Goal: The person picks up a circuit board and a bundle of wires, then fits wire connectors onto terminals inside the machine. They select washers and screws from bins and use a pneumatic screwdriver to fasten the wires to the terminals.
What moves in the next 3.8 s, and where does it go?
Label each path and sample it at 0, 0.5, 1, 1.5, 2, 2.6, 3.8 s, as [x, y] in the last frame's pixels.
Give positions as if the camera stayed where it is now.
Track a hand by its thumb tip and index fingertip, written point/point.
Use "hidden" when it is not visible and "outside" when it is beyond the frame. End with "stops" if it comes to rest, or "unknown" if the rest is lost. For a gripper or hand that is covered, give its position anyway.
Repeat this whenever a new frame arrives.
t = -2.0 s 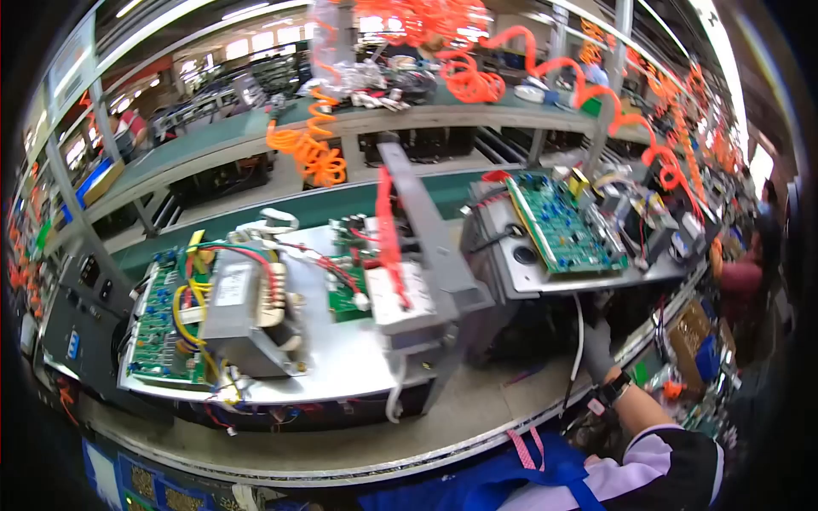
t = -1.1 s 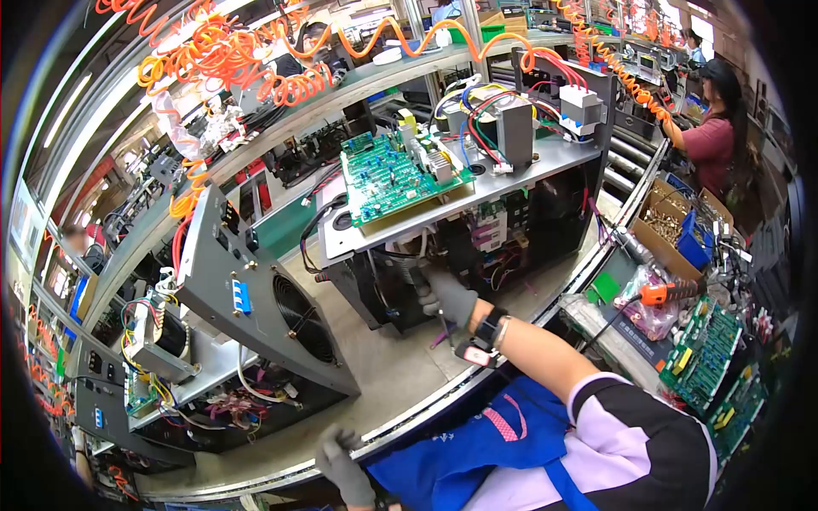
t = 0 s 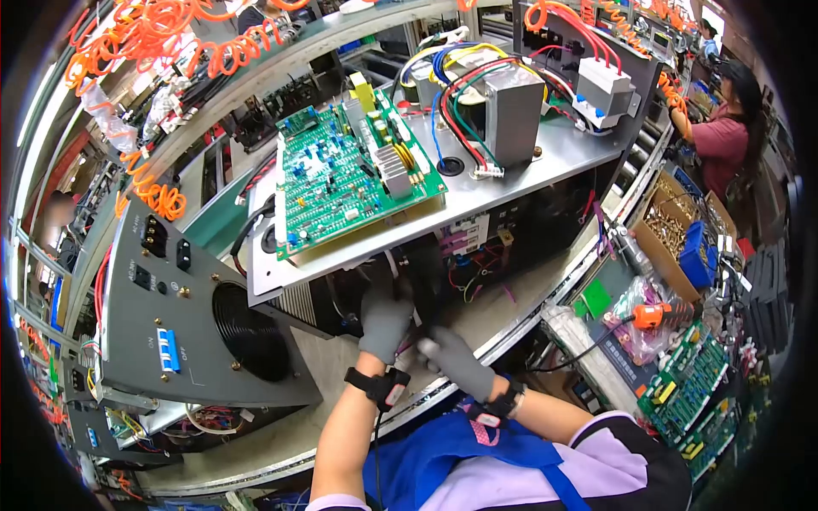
white sleeved cable: [408, 300] [421, 302] [411, 300] [414, 285] [405, 288] [416, 294] [416, 294]
green circuit board: [684, 381] [684, 381] [684, 381] [684, 381] [684, 381] [686, 385] [643, 388]
left hand: [403, 279]/[398, 278] [411, 282]/[415, 279] [411, 293]/[410, 289] [411, 283]/[403, 274] [417, 294]/[408, 280] [449, 389]/[441, 375] [543, 452]/[550, 398]
right hand: [421, 342]/[419, 342] [499, 321]/[474, 312] [493, 262]/[475, 279] [456, 264]/[449, 268] [541, 313]/[544, 292] [712, 380]/[712, 379] [696, 389]/[703, 346]

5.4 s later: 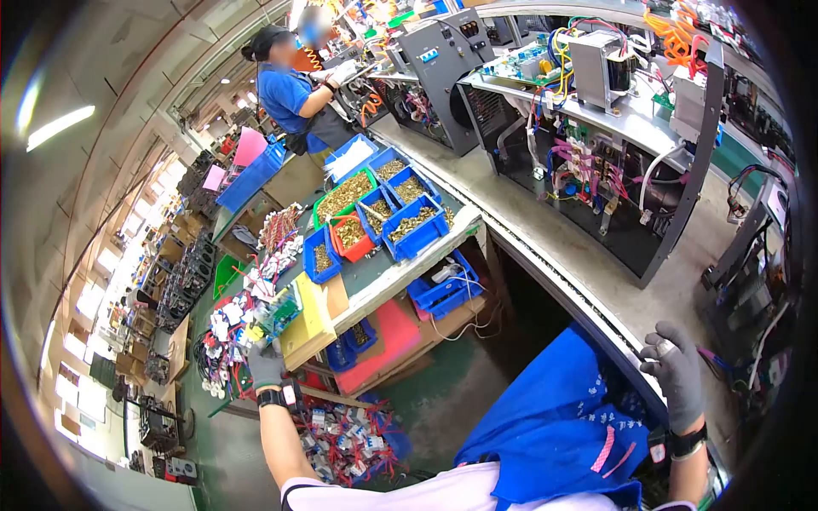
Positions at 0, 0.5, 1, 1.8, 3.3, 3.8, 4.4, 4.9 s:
black cable with white ring and connector: hidden hidden hidden hidden [747, 332] [752, 357] [769, 328] [746, 305]

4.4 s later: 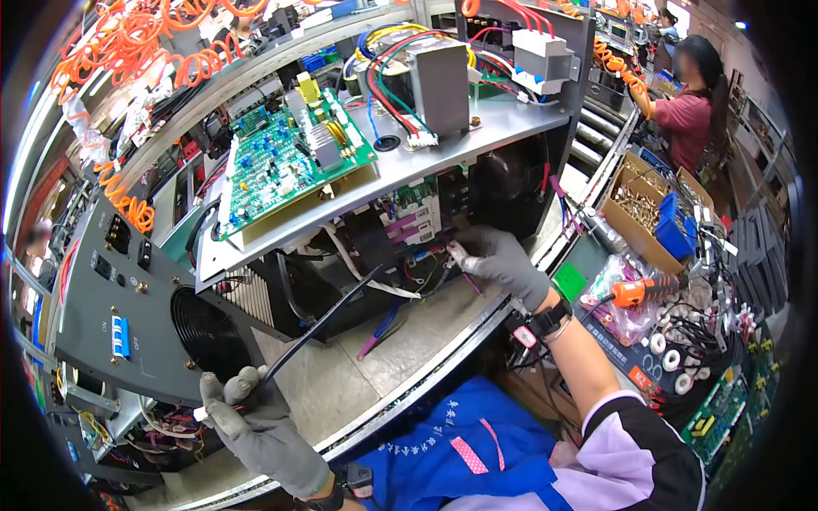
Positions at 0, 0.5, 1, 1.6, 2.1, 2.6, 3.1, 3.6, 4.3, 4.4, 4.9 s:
black cable with white ring and connector: [340, 305] [302, 344] [361, 353] [428, 344] [446, 298] [449, 282] [456, 280] [452, 284] [437, 261] [439, 276] [450, 276]
left hand: [207, 412]/[206, 371] [170, 436]/[163, 403] [330, 381]/[344, 354] [398, 275]/[408, 272] [419, 260]/[423, 250] [408, 256]/[410, 241] [402, 243]/[404, 247] [392, 254]/[392, 267] [390, 248]/[392, 261] [389, 249]/[392, 257] [405, 250]/[402, 242]
right hand: [458, 255]/[452, 240] [431, 304]/[420, 301] [401, 333]/[393, 328] [416, 287]/[403, 271] [461, 322]/[457, 319] [463, 316]/[458, 312] [472, 299]/[467, 292] [462, 297]/[459, 291] [427, 267]/[435, 249] [441, 291]/[450, 277] [463, 298]/[462, 293]

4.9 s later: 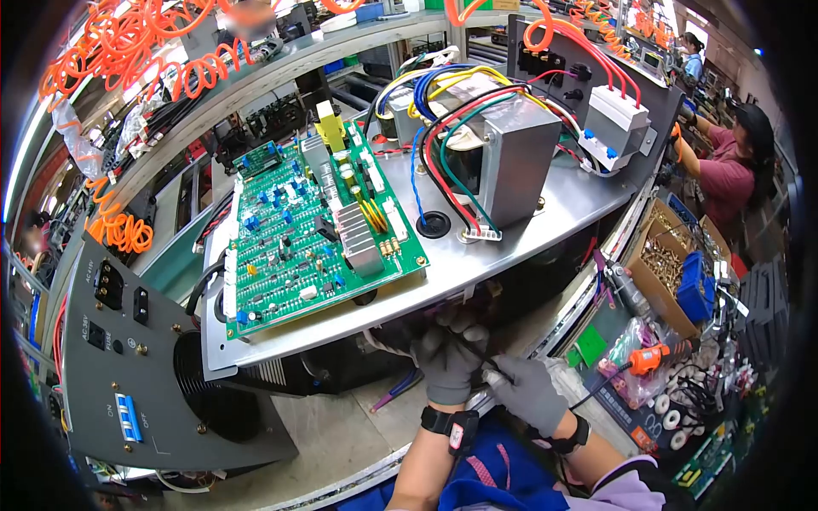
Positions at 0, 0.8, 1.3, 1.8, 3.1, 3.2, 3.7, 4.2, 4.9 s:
black cable with white ring and connector: [481, 356] [481, 365] [482, 360] [484, 360] [481, 362] [480, 362] [450, 355] [470, 381] [447, 353]
left hand: [437, 331]/[433, 319] [440, 327]/[438, 337] [422, 331]/[421, 346] [432, 333]/[431, 329] [427, 320]/[425, 338] [428, 321]/[424, 339] [423, 324]/[426, 340] [408, 331]/[412, 317] [435, 331]/[437, 330]
right hand: [490, 376]/[489, 368] [484, 372]/[488, 369] [489, 374]/[486, 359] [490, 366]/[487, 355] [488, 364]/[488, 351] [489, 365]/[490, 351] [441, 344]/[434, 311] [427, 330]/[424, 308] [433, 314]/[435, 308]

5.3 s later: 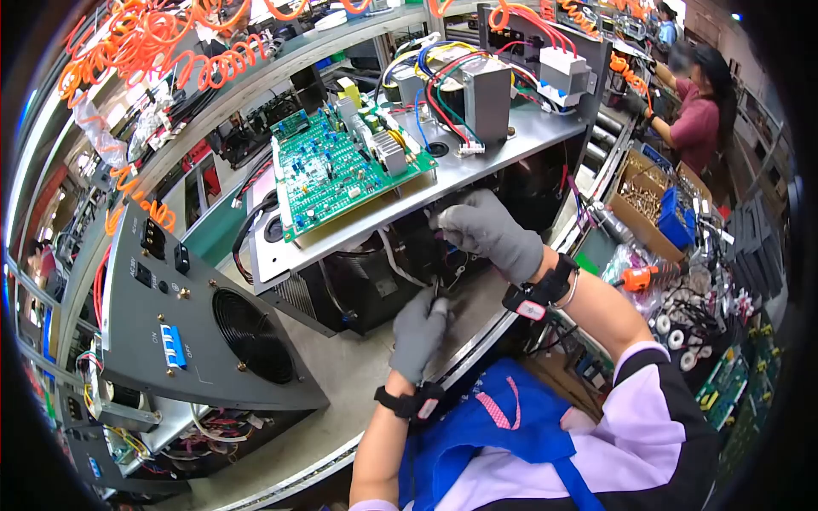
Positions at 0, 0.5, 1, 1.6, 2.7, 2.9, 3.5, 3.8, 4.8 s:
black cable with white ring and connector: [441, 268] [451, 247] [471, 313] [458, 224] hidden hidden hidden hidden hidden
left hand: [447, 297]/[444, 293] [449, 287]/[440, 275] [452, 284]/[444, 273] [457, 220]/[467, 222] [438, 182]/[431, 175] [444, 181]/[440, 177] [435, 188]/[440, 186] [444, 181]/[438, 178] [430, 179]/[439, 180]
right hand: [439, 216]/[441, 231] [459, 175]/[446, 189] [503, 328]/[494, 330] [481, 202]/[485, 218] [428, 113]/[413, 104] [425, 109]/[413, 100] [433, 103]/[416, 95] stops

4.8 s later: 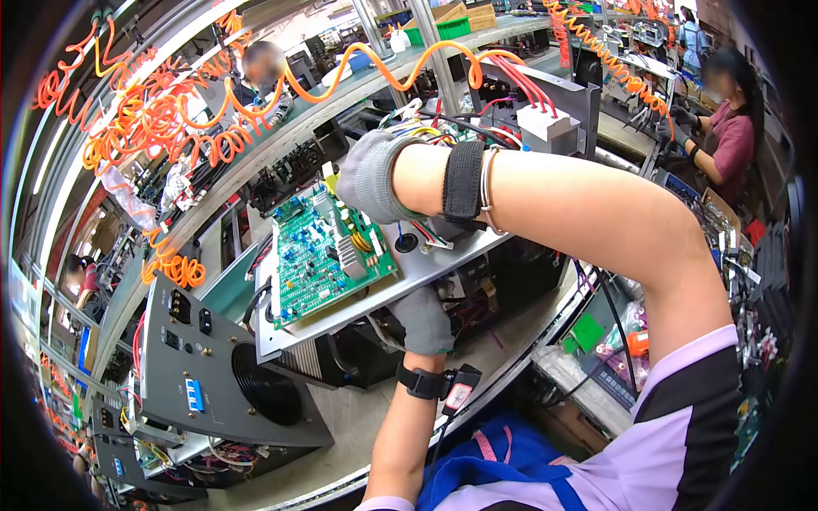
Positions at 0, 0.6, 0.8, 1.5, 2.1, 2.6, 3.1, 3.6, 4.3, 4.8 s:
black cable with white ring and connector: hidden hidden hidden hidden [425, 285] [420, 291] [423, 290] [381, 221] [410, 223] [408, 228]
left hand: [409, 264]/[419, 264] [422, 268]/[424, 269] [420, 269]/[412, 262] [406, 266]/[409, 263] [421, 284]/[424, 273] [419, 294]/[420, 277] [439, 306]/[431, 294] [419, 315]/[406, 292] [421, 343]/[430, 342] [435, 341]/[449, 338]
right hand: [387, 204]/[376, 192] [385, 207]/[373, 194] [388, 208]/[378, 195] [384, 197]/[377, 190] [388, 204]/[379, 194] [401, 241]/[392, 227] [389, 237]/[382, 213] [320, 139]/[335, 118] [441, 297]/[424, 261] [444, 347]/[441, 333]

